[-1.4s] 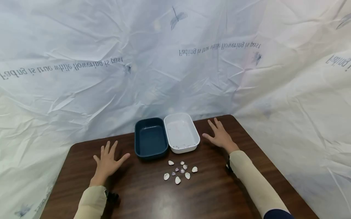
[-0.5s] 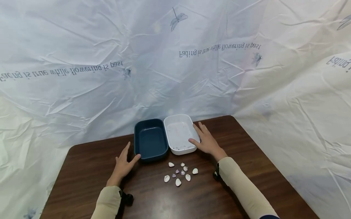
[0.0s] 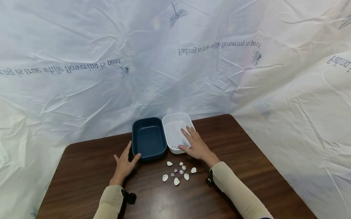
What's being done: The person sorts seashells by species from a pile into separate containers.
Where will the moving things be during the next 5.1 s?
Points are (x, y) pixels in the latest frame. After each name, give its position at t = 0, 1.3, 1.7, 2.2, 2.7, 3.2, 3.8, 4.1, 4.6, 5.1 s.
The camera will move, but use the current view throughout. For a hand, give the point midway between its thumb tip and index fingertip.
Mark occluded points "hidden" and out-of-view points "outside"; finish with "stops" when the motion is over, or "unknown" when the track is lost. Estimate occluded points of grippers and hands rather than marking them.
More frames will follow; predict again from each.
white seashell: (169, 164) (169, 164) (168, 165) (165, 166) (159, 164) hidden hidden hidden hidden hidden
right hand: (181, 138) (168, 166) (167, 168) (163, 169) (157, 166) (149, 156) (147, 145) (145, 145) (142, 142) (142, 140)

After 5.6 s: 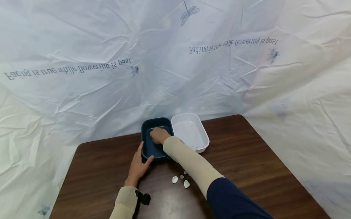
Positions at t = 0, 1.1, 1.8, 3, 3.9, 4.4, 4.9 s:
white seashell: (175, 179) (175, 179) (175, 179) (172, 178) (169, 159) (164, 148) (163, 142)
right hand: (152, 140) (155, 150) (173, 177) (172, 182) (166, 164) (161, 152) (160, 145)

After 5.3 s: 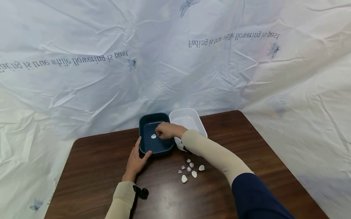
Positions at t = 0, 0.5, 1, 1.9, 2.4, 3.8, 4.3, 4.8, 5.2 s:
right hand: (159, 138) (160, 139) (160, 139) (158, 138) (163, 142) (183, 179) (185, 179) (185, 179) (183, 175)

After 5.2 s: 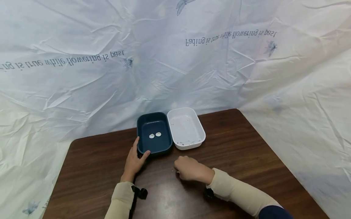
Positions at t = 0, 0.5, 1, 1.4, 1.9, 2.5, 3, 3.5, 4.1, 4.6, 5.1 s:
white seashell: hidden hidden (173, 150) (170, 147) (167, 143) (164, 139) (163, 137) hidden hidden hidden (164, 134)
right hand: (182, 176) (181, 168) (174, 156) (170, 151) (165, 146) (162, 141) (162, 139) (161, 135) (161, 134) (162, 134) (171, 138)

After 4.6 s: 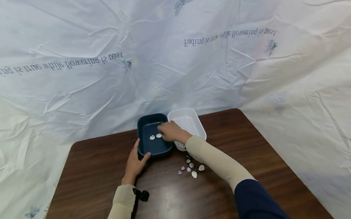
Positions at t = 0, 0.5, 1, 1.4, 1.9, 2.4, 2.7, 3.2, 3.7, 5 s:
white seashell: (194, 175) (194, 175) (194, 175) (194, 175) (194, 175) (193, 173) (193, 173) (191, 171) (176, 160) (147, 139)
right hand: (162, 135) (171, 140) (183, 150) (191, 166) (193, 177) (194, 178) (196, 178) (190, 175) (175, 164) (146, 141)

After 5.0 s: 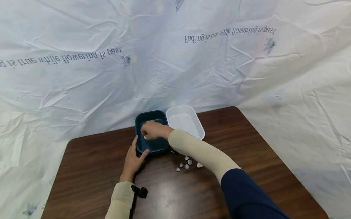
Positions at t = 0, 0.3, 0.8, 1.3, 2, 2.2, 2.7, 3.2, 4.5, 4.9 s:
right hand: (144, 138) (143, 137) (144, 138) (140, 138) (158, 134) (169, 140) (188, 156) (198, 164) (201, 172) (198, 169)

